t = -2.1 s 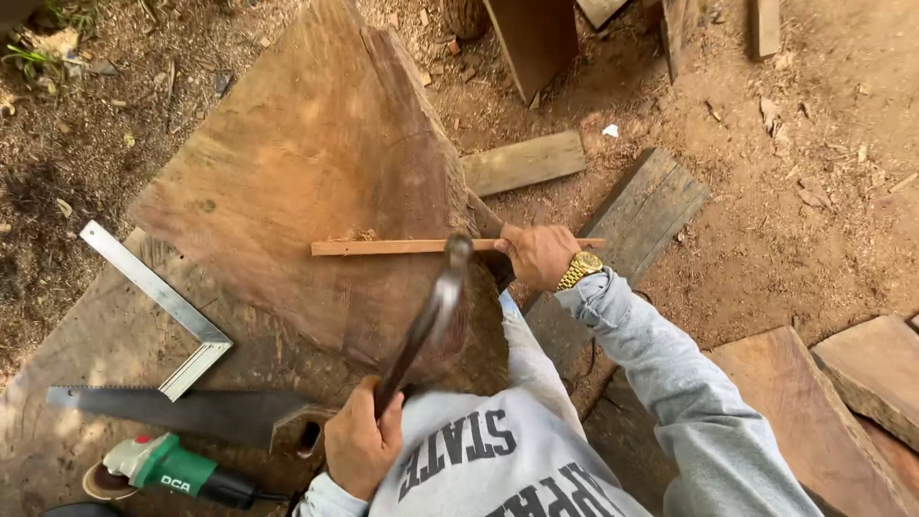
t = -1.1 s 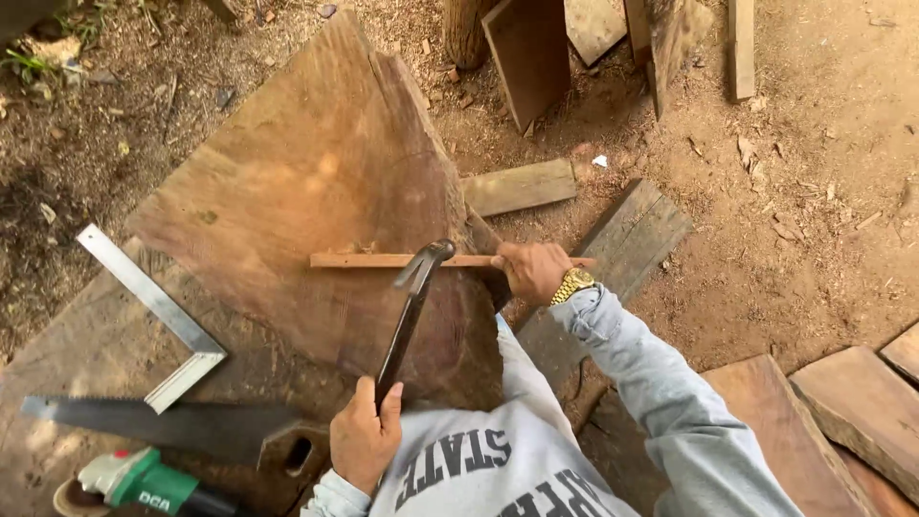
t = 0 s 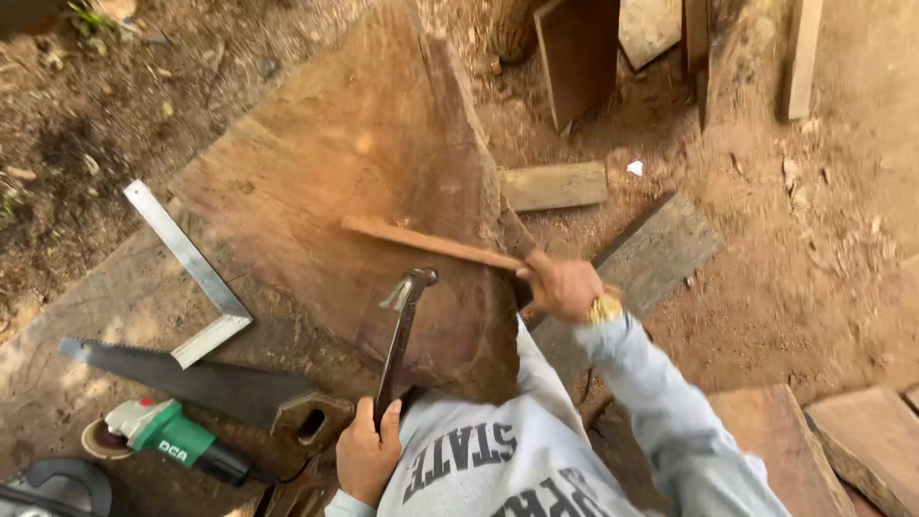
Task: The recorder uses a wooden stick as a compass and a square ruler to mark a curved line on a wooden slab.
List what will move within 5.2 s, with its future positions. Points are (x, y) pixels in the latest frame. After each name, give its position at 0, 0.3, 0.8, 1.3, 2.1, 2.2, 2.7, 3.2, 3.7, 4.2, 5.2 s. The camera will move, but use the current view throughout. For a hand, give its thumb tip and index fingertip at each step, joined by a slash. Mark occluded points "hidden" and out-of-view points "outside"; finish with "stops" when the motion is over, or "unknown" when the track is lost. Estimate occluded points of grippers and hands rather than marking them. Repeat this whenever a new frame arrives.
thin wooden stick: (478, 256) (465, 230) (485, 230) (523, 201) (511, 232) (511, 232) (529, 227) (524, 227) (517, 223) (505, 213) (472, 273)
claw hammer: (392, 365) (352, 402) (377, 352) (377, 352) (377, 352) (377, 352) (377, 352) (377, 352) (377, 352) (377, 352) (413, 383)
metal square ruler: (201, 270) (201, 270) (201, 270) (203, 269) (435, 314) (436, 311) (414, 325) (417, 326) (420, 313) (262, 282) (293, 265)
left hand: (394, 403)/(380, 411) (393, 406)/(372, 413) (370, 351)/(345, 358) (235, 286)/(189, 284) (420, 352)/(416, 320) (424, 351)/(418, 319) (429, 341)/(429, 316) (426, 344)/(427, 318) (414, 338)/(412, 313) (277, 293)/(252, 289) (443, 364)/(423, 326)
right hand: (521, 268)/(531, 262) (535, 268)/(539, 293) (520, 278)/(503, 274) (508, 265)/(503, 254) (493, 272)/(483, 262) (491, 273)/(482, 263) (508, 268)/(500, 256) (505, 270)/(498, 256) (500, 262)/(494, 249) (489, 279)/(484, 256) (491, 270)/(484, 299)

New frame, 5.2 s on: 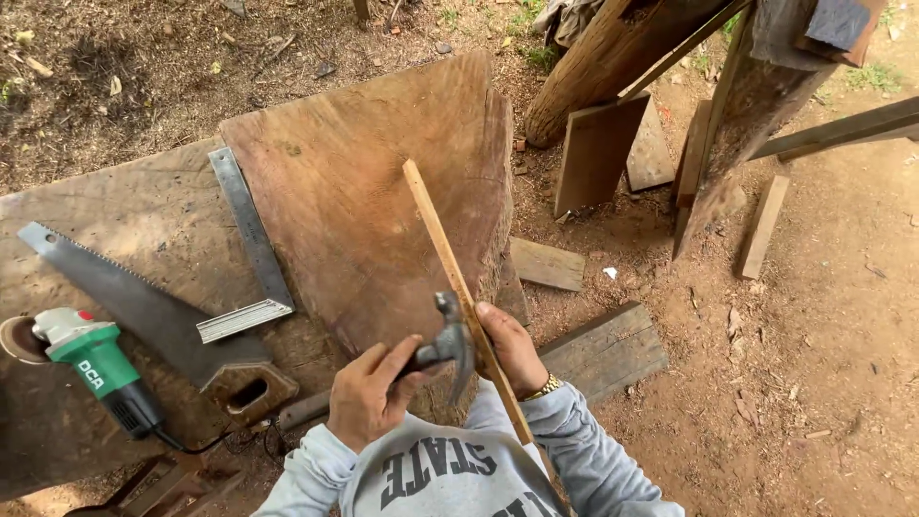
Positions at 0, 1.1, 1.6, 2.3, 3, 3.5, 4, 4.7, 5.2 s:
thin wooden stick: (467, 302) (464, 297) (578, 218) (486, 305) (420, 226) (420, 202) (409, 156) (389, 114) (397, 105)
claw hammer: (405, 365) (411, 344) (404, 343) (433, 353) stops
left hand: (421, 373)/(413, 334) (422, 353)/(414, 323) (417, 344)/(392, 336) (473, 349)/(448, 335) (436, 261)/(416, 260) (437, 230)/(423, 232) (459, 198)/(446, 200) (413, 206)/(387, 215) (424, 202)/(413, 207)
right hand: (485, 304)/(472, 328) (487, 314)/(479, 339) (573, 278)/(567, 261) (518, 266)/(490, 266) (413, 83)/(396, 79) (370, 90)/(362, 96) (437, 151)/(426, 154) (392, 69)/(382, 74) (390, 72)/(385, 81)

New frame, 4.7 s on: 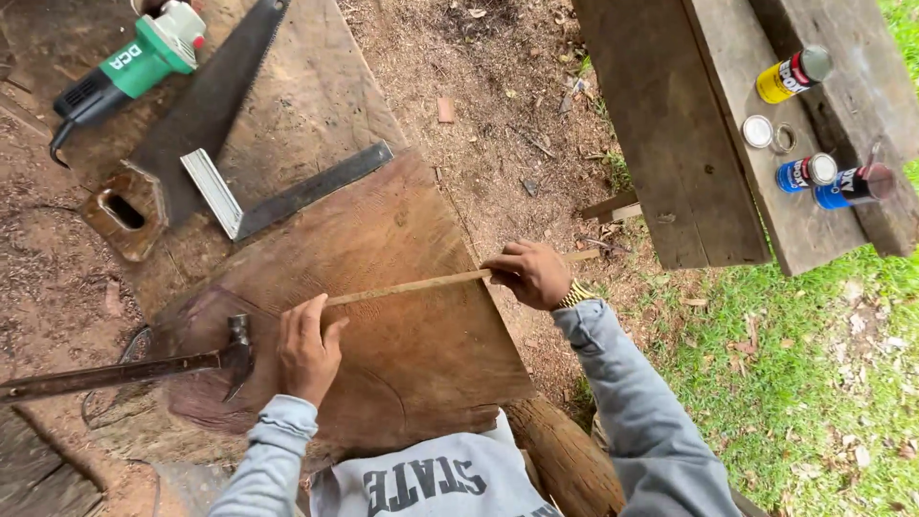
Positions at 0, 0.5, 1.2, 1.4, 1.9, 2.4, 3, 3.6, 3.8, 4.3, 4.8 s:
thin wooden stick: (442, 281) (454, 288) (451, 286) (451, 287) (453, 284) (463, 285) (454, 274) (456, 355) (446, 378) (422, 407) (438, 399)
left hand: (343, 321)/(323, 298) (351, 330)/(341, 321) (356, 332)/(346, 323) (357, 333)/(346, 321) (349, 331)/(345, 321) (345, 331)/(347, 333) (345, 324)/(342, 327) (359, 326)/(354, 327) (361, 321)/(361, 323) (365, 327)/(364, 326) (357, 320)/(355, 315)
right hand: (492, 277)/(488, 266) (489, 276)/(483, 269) (489, 269)/(482, 265) (492, 270)/(484, 265) (514, 263)/(484, 260) (516, 268)/(500, 268) (504, 255)/(493, 253) (524, 367)/(539, 365) (528, 425)/(540, 423) (480, 475)/(473, 472) (502, 455)/(506, 464)

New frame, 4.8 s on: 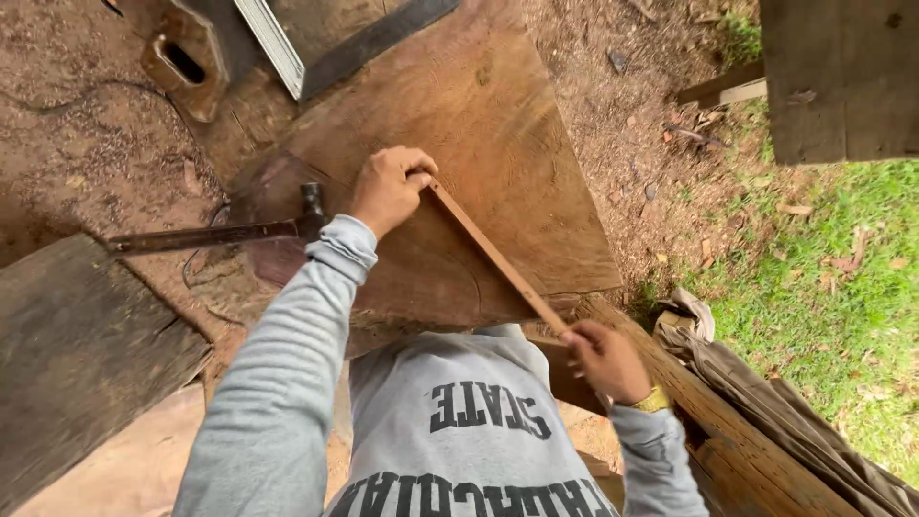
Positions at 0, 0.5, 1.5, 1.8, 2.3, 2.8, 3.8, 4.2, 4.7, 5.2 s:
thin wooden stick: (508, 273) (550, 163) (384, 26) (377, 35) (347, 51) (344, 38) (331, 40) (327, 28) (325, 23) outside
claw hammer: (218, 234) (218, 234) (218, 234) (218, 234) (218, 234) (218, 234) (218, 234) (190, 208) (192, 68) (192, 68)
left hand: (429, 178)/(428, 172) (433, 191)/(419, 196) (433, 193)/(432, 195) (436, 194)/(436, 195) (441, 184)/(439, 185) (208, 246)/(151, 242) (248, 239)/(177, 222) (245, 187)/(216, 172) (344, 92)/(320, 107) (428, 67)/(408, 77)
right hand: (566, 336)/(566, 347) (640, 133)/(644, 132) (431, 147)/(433, 127) (434, 150)/(431, 130) (436, 152)/(439, 149) (426, 146)/(435, 154) (437, 146)/(445, 148) (434, 143)/(443, 138) (419, 139)/(428, 134) (423, 123)/(439, 118)

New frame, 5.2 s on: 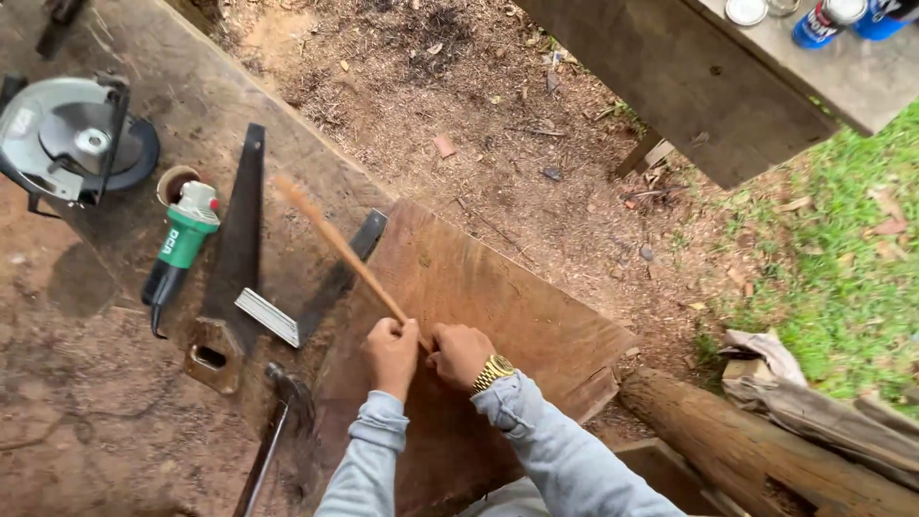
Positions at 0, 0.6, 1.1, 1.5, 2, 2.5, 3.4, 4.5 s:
thin wooden stick: (355, 263) (481, 231) (494, 229) (497, 225) (497, 220) (495, 225) stops
left hand: (412, 320)/(402, 332) (451, 304)/(435, 305) (453, 301)/(440, 297) (456, 297)/(446, 294) (458, 295)/(445, 295) (458, 296)/(440, 295) (460, 296)/(445, 297) (466, 296)/(450, 295)
right hand: (427, 361)/(437, 349) (436, 346)/(443, 349) (431, 338)/(440, 342) (430, 339)/(444, 343) (432, 338)/(444, 342) (427, 348)/(441, 347) stops

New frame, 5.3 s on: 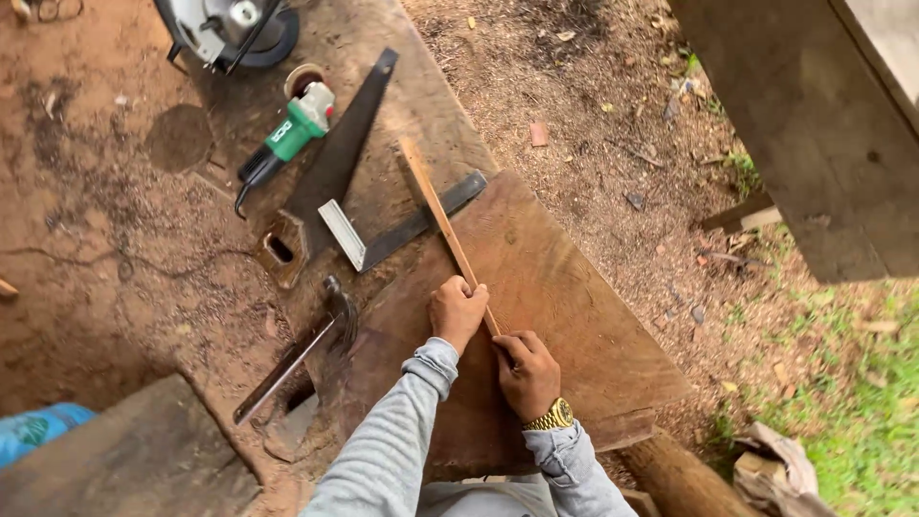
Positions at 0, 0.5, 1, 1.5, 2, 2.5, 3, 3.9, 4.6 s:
thin wooden stick: (449, 237) (456, 241) (445, 253) (447, 256) (427, 279) (412, 310) (428, 398) (505, 421) (489, 428)
left hand: (484, 286)/(469, 300) (417, 225)/(437, 203) (423, 229)/(425, 231) (424, 232)/(423, 236) (406, 266)/(403, 271) (386, 310)/(384, 310) (414, 414)/(404, 424) (484, 352)/(475, 333) (524, 324)/(524, 311)
right hand: (498, 347)/(497, 339) (515, 343)/(511, 335) (544, 336)/(534, 325) (551, 328)/(546, 321) (551, 327)/(541, 321) (552, 324)/(540, 319) (527, 312)/(517, 307) (539, 306)/(529, 302) (524, 314)/(535, 304)

